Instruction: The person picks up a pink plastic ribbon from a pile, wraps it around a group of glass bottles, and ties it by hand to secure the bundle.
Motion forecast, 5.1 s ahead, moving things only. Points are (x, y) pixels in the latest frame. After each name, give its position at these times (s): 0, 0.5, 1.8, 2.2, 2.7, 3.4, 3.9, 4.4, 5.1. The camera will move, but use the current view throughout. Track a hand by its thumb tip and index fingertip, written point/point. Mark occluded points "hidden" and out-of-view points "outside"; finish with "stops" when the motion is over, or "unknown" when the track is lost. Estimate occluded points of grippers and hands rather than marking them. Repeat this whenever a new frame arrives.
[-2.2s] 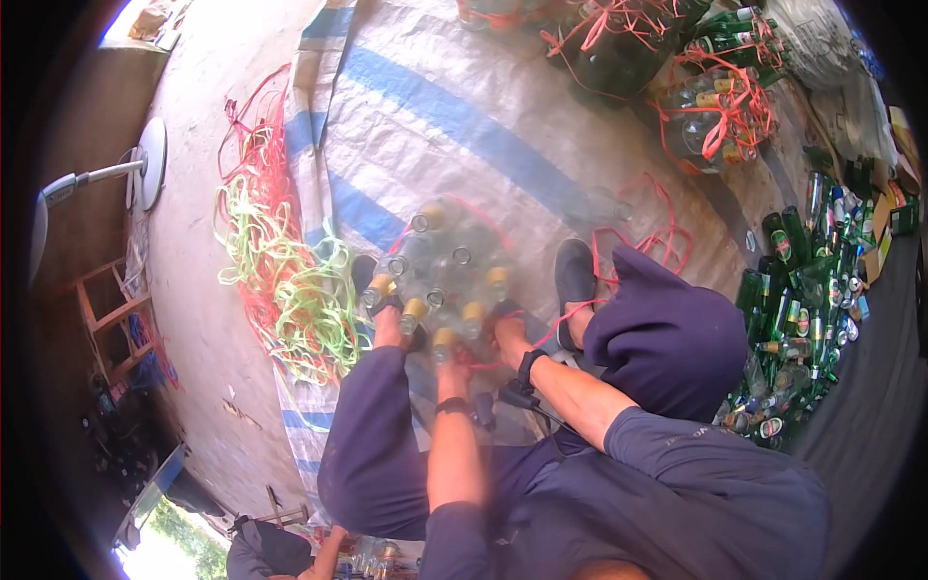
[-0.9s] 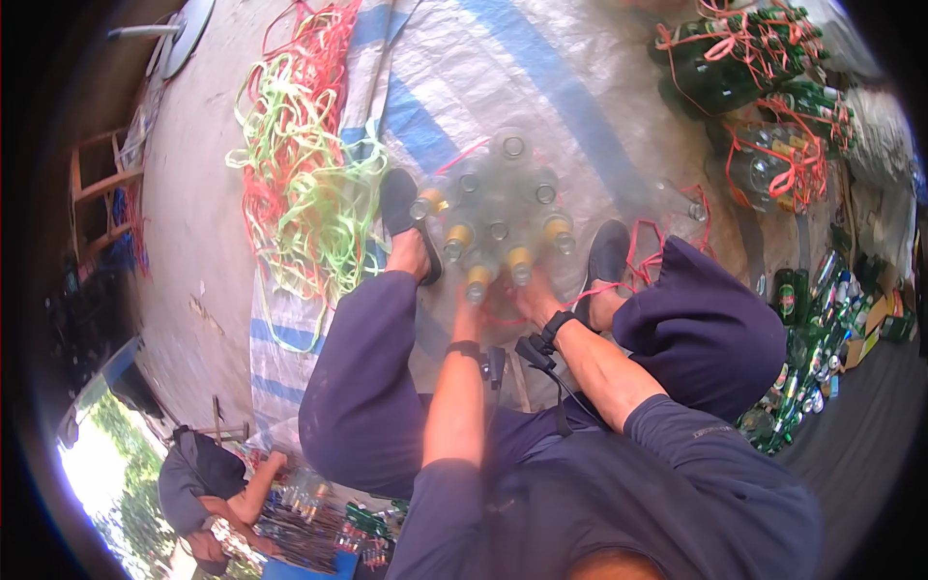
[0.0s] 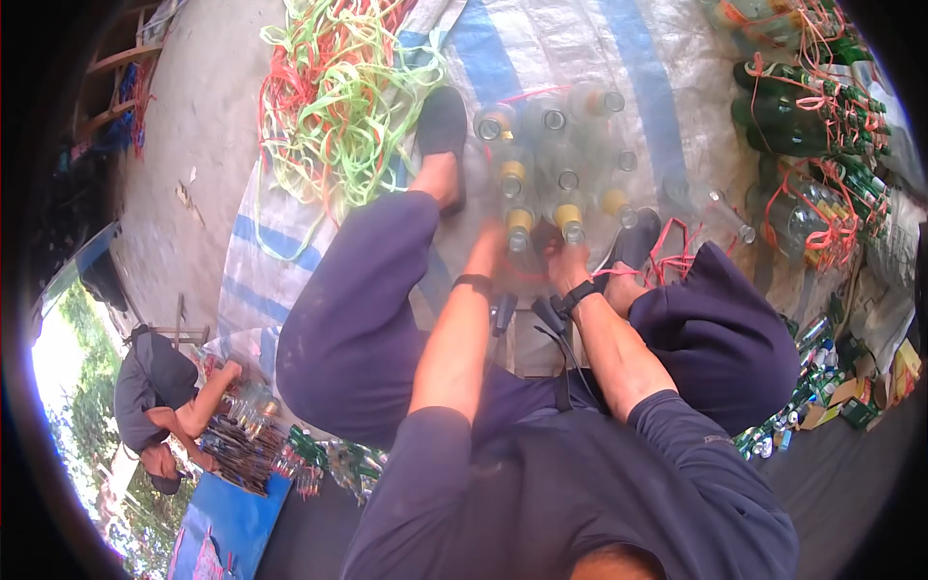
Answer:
pink plastic ribbon: (525, 275) (522, 274) (529, 249) (527, 240) (520, 257) (521, 235) (503, 245) (513, 237) (504, 233)
left hand: (504, 219)/(507, 223) (502, 212)/(506, 215) (485, 207)/(489, 205) (485, 198)/(488, 201) (485, 208)/(487, 199) (496, 213)/(501, 205) (496, 210)/(495, 209) (504, 221)/(502, 219) (496, 218)/(500, 219)
right hand: (571, 222)/(564, 224) (551, 215)/(552, 211) (538, 231)/(542, 222) (531, 235)/(539, 220) (540, 223)/(549, 210) (534, 233)/(537, 242) (495, 244)/(499, 253) (513, 224)/(518, 234) (507, 224)/(512, 227)

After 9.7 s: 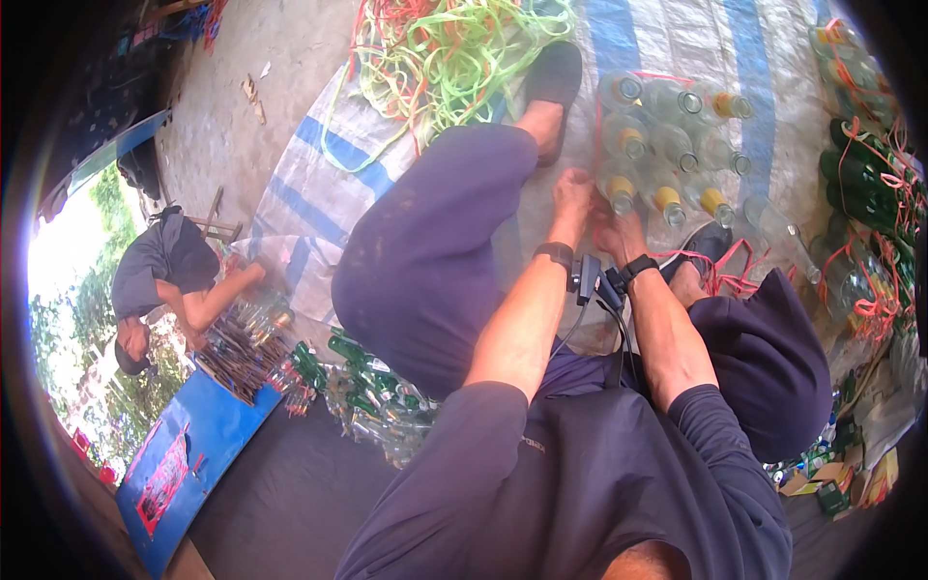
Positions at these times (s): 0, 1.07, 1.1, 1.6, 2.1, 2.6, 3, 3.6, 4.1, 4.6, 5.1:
pink plastic ribbon: (597, 196) (599, 210) (600, 211) (601, 212) (597, 205) (599, 203) (597, 201) (596, 214) (598, 215) (588, 215) (600, 232)
left hand: (593, 180)/(588, 171) (595, 192)/(595, 186) (596, 192)/(595, 187) (600, 191)/(598, 187) (587, 179)/(587, 182) (588, 163)/(589, 164) (589, 165)/(592, 165) (591, 186)/(595, 188) (603, 176)/(601, 175) (564, 126)/(569, 124) (612, 181)/(627, 169)
right hand: (604, 187)/(602, 182) (604, 194)/(600, 193) (603, 195)/(600, 193) (602, 199)/(601, 195) (596, 197)/(595, 195) (614, 199)/(608, 203) (612, 201)/(605, 209) (601, 204)/(600, 215) (605, 216)/(600, 218) (600, 226)/(603, 228) (616, 229)/(626, 229)

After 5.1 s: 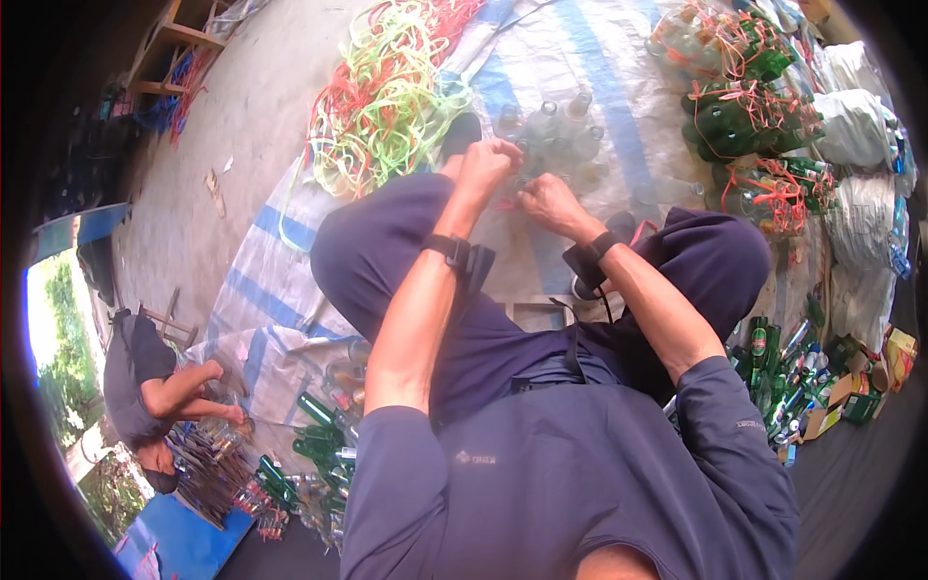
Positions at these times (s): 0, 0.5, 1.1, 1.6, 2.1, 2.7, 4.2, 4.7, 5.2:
pink plastic ribbon: (512, 199) (526, 168) (513, 202) (522, 202) (534, 204) (519, 220) (525, 226) (520, 226) (531, 211)
left hand: (507, 155)/(516, 149) (523, 181)/(528, 173) (505, 174)/(506, 166) (523, 187)/(534, 162) (535, 188)/(544, 165) (537, 189)/(534, 176) (534, 187)/(526, 171) (535, 187)/(524, 170) (525, 200)/(513, 170)
right hand: (521, 191)/(531, 197) (529, 162)/(528, 176) (522, 199)/(523, 210) (522, 197)/(522, 211) (528, 200)/(530, 215) (513, 243)/(521, 247) (517, 261)/(516, 264) (519, 244)/(517, 252) (528, 201)/(514, 206)

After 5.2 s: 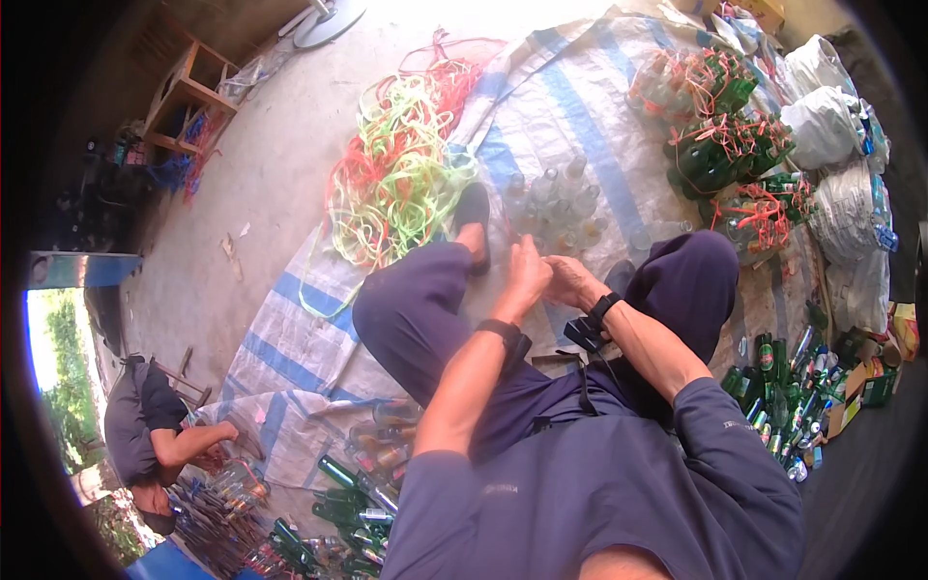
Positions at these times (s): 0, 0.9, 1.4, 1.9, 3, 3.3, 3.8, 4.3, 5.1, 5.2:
pink plastic ribbon: (545, 267) (532, 259) (503, 241) (511, 233) (592, 207) (610, 198) (602, 208) (579, 243) (556, 252) (555, 254)
left hand: (538, 257)/(525, 232) (517, 237)/(515, 225) (451, 207)/(461, 190) (432, 166)/(431, 161) (566, 141)/(562, 138) (601, 143)/(595, 141) (569, 152)/(560, 150) (533, 156)/(527, 159) (492, 195)/(492, 200) (490, 205)/(490, 210)
right hand: (542, 258)/(530, 263) (545, 253)/(543, 253) (546, 251)/(546, 251) (553, 250)/(552, 252) (598, 238)/(586, 250) (612, 230)/(593, 240) (610, 232)/(596, 239) (592, 232)/(585, 238) (585, 231)/(579, 238) (583, 232)/(578, 239)

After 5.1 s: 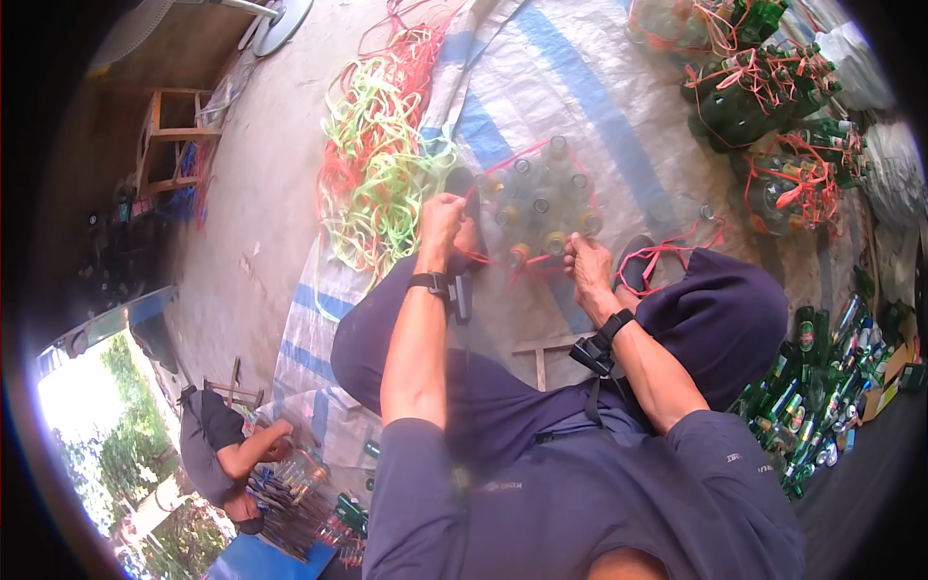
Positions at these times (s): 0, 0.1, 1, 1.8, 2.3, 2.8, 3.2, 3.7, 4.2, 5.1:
pink plastic ribbon: (542, 258) (542, 259) (536, 266) (555, 260) (560, 257) (558, 256) (559, 256) stops
left hand: (461, 198)/(464, 202) (462, 210)/(464, 213) (542, 307)/(550, 310) (524, 211)/(491, 207) (519, 214)/(492, 203) (519, 213)/(494, 201) (516, 216)/(486, 203) (515, 218)/(488, 205) stops
right hand: (575, 230)/(569, 239) (573, 231)/(568, 240) (522, 278)/(517, 286) (534, 299)/(530, 295) (536, 291)/(535, 287) (541, 292)/(541, 289) (546, 292)/(545, 293) (542, 294)/(541, 288) (535, 295)/(537, 292) (534, 298)/(538, 296)

